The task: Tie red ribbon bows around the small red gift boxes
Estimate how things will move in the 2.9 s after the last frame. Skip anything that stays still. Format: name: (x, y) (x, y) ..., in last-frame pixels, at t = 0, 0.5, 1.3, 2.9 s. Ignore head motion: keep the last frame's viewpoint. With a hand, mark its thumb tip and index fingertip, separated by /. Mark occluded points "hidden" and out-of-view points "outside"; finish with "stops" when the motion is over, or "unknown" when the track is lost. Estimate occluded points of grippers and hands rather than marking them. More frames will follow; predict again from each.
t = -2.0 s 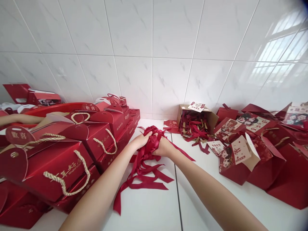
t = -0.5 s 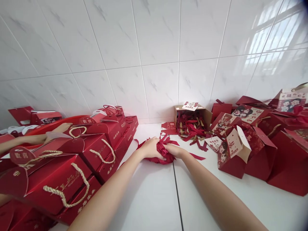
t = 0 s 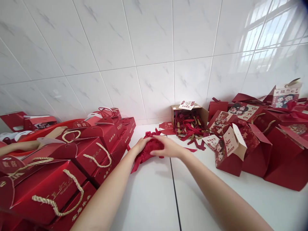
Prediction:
bunch of red ribbons: (150, 148) (146, 146) (149, 145) (149, 108)
left hand: (153, 137)/(154, 141) (142, 137)/(143, 137) (155, 148)/(140, 134) (152, 123)/(141, 113)
right hand: (152, 155)/(152, 136) (143, 158)/(146, 138) (152, 138)/(148, 139) (159, 137)/(154, 139)

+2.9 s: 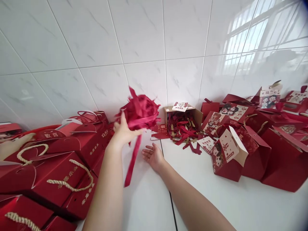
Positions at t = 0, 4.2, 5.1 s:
bunch of red ribbons: (139, 112) (145, 127) (145, 127)
dark red strap with gold stud: hidden (179, 139) (159, 123)
left hand: (143, 130)/(130, 119) (133, 157)/(135, 136) (135, 138)/(132, 131)
right hand: (152, 143)/(146, 147) (179, 139)/(180, 139) (170, 127)/(158, 124)

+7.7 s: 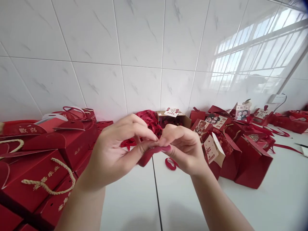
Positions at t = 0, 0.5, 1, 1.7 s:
dark red strap with gold stud: (153, 151) (293, 106) outside (161, 138)
small red gift box with cartoon couple and cream flap: (213, 155) (213, 155) (201, 145) (165, 149)
left hand: (156, 141)/(159, 144) (209, 149)/(195, 129) (196, 134)/(179, 116) (153, 120)/(149, 121)
right hand: (162, 148)/(163, 150) (291, 111)/outside outside (165, 133)/(165, 134)

